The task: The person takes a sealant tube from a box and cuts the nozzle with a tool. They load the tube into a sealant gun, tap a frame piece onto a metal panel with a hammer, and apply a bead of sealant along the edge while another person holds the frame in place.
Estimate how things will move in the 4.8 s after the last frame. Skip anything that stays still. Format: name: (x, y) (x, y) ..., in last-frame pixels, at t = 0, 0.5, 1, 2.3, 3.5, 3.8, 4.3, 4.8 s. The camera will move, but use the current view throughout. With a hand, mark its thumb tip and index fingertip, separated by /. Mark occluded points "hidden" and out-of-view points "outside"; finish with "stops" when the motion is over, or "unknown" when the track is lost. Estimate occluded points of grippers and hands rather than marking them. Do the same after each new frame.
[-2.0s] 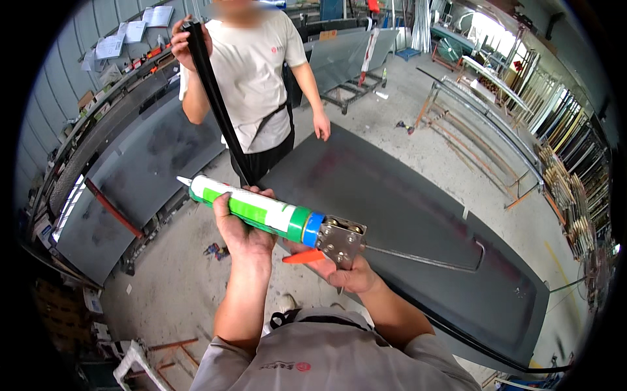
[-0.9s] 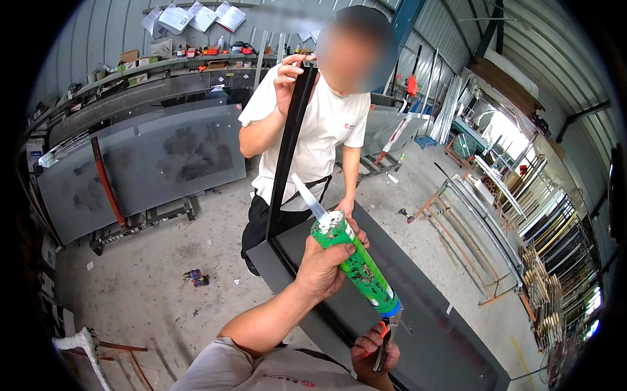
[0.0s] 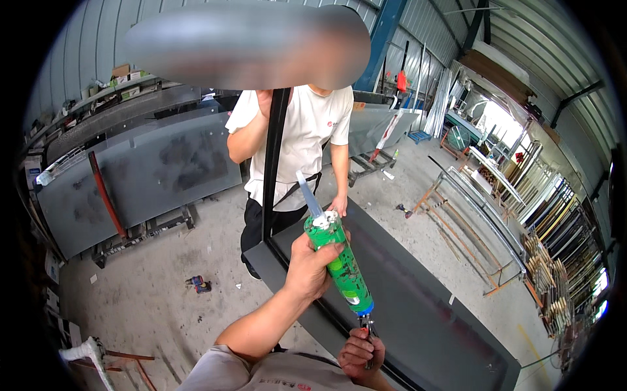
green sealant gun with tube: (347, 274) (346, 270) (337, 264) (368, 280) (372, 285) (376, 288) (342, 306) (306, 276)
left hand: (339, 245)/(342, 230) (252, 219)/(267, 196) (227, 205)/(244, 193) (378, 237)/(373, 228) (381, 250)/(375, 236) (383, 256)/(378, 245) (325, 268)/(325, 271) (290, 261)/(295, 267)
right hand: (374, 339)/(368, 338) (393, 321)/(357, 304) (470, 305)/(462, 297) (363, 360)/(367, 354) (365, 366)/(368, 363) (374, 366)/(378, 364) (377, 363)/(370, 329) (335, 299)/(320, 270)

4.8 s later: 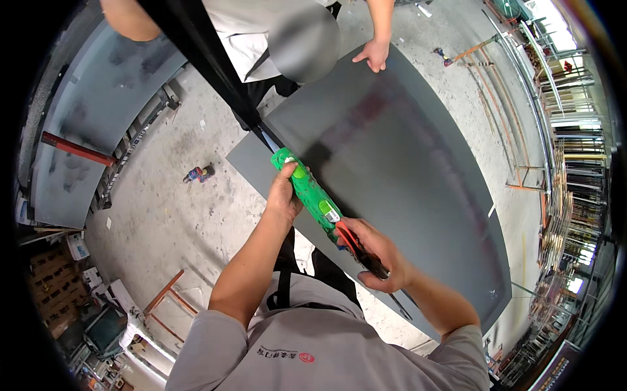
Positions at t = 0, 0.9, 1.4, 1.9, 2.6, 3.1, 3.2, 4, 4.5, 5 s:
green sealant gun with tube: (319, 203) (310, 178) (304, 171) (308, 173) (327, 188) (368, 215) (387, 227) hidden hidden hidden
left hand: (293, 161)/(302, 165) (283, 147)/(292, 151) (287, 157)/(298, 153) (287, 154)/(298, 151) (287, 141)/(303, 138) (289, 103)/(320, 107) (286, 87)/(317, 90) unknown
right hand: (366, 273)/(344, 221) (359, 229)/(327, 178) (344, 228)/(319, 170) (344, 234)/(320, 184) (385, 270)/(366, 213) (509, 350)/(538, 288) unknown

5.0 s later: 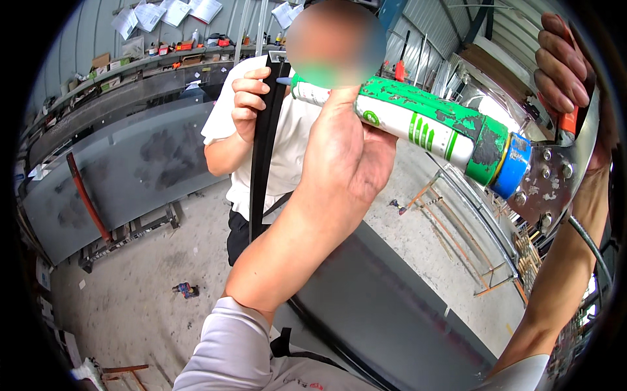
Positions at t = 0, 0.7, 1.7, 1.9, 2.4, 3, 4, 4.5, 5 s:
green sealant gun with tube: (446, 133) (465, 117) (439, 305) (364, 320) (310, 299) (303, 291) (300, 274) (317, 289) (342, 314)
left hand: (356, 57)/(364, 54) (363, 40)/(382, 44) (414, 307)/(441, 253) (346, 285)/(345, 286) (281, 271)/(290, 275) (277, 265)/(285, 268) (279, 257)/(283, 263) (294, 272)/(298, 277) (318, 296)/(320, 300)

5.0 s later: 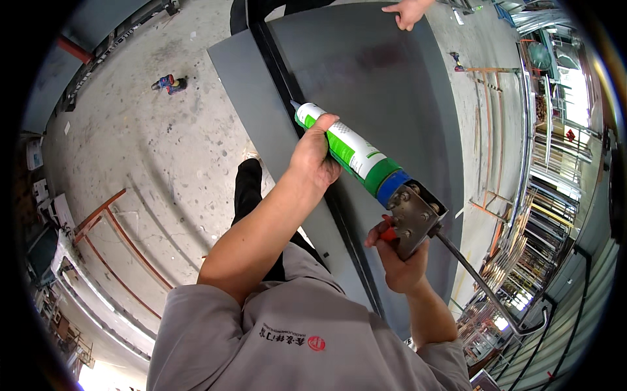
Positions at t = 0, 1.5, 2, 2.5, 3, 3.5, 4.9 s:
green sealant gun with tube: (366, 164) (394, 278) (397, 296) (398, 314) (397, 325) (397, 331) (399, 338)
left hand: (336, 114)/(336, 121) (380, 246)/(379, 245) (385, 271)/(386, 267) (389, 291)/(390, 289) (391, 305)/(392, 303) (394, 313)/(393, 310) (395, 324)/(394, 322)
right hand: (381, 242)/(383, 218) (397, 316)/(399, 313) (396, 328)/(400, 326) (395, 341)/(399, 341) (392, 348)/(397, 347) (394, 352)/(396, 350) (395, 356)/(397, 353)

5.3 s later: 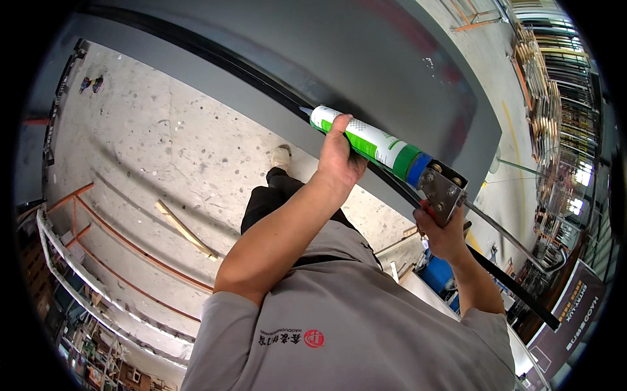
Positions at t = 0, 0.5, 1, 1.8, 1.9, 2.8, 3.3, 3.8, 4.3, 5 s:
green sealant gun with tube: (392, 152) (417, 173) (436, 201) (454, 233) (455, 235) (479, 284) stops
left hand: (350, 114)/(355, 119) (378, 135)/(383, 139) (407, 168)/(411, 169) (434, 202)/(438, 202) (436, 205)/(440, 205) (462, 250)/(462, 256) (466, 261)/(467, 264) (469, 258)/(470, 264) stops
right hand: (416, 213)/(421, 208) (434, 227)/(438, 223) (448, 248)/(452, 248) (460, 272)/(463, 273) (461, 272)/(464, 272) (477, 314)/(482, 297) (476, 301)/(480, 293) (482, 300)/(481, 292) (484, 298)/(483, 292) (476, 302)/(482, 294)

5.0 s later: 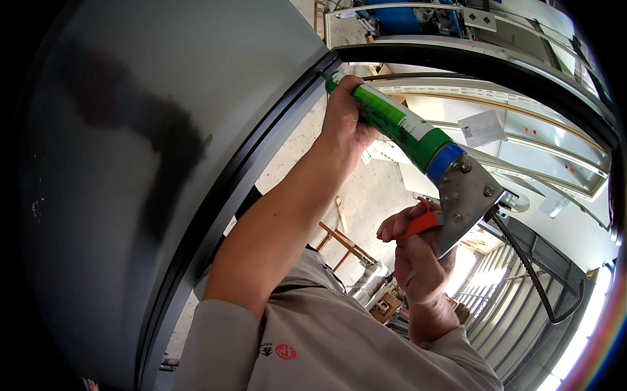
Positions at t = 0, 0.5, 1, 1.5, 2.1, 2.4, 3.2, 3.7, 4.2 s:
green sealant gun with tube: (421, 140) (426, 135) (422, 129) (420, 135) (426, 134) (428, 133) (424, 135) (385, 136) (406, 116)
left hand: (360, 82)/(371, 82) (369, 77)/(371, 83) (366, 75)/(367, 80) (366, 83)/(367, 89) (372, 82)/(372, 86) (370, 79)/(370, 83) (367, 88)/(367, 92) (334, 96)/(336, 102) (381, 73)/(385, 81)
right hand: (408, 242)/(422, 202) (421, 232)/(428, 194) (421, 221)/(426, 187) (418, 230)/(424, 195) (423, 224)/(426, 198) (426, 224)/(426, 199) (428, 223)/(424, 207) (409, 209)/(401, 171) (421, 190)/(426, 157)

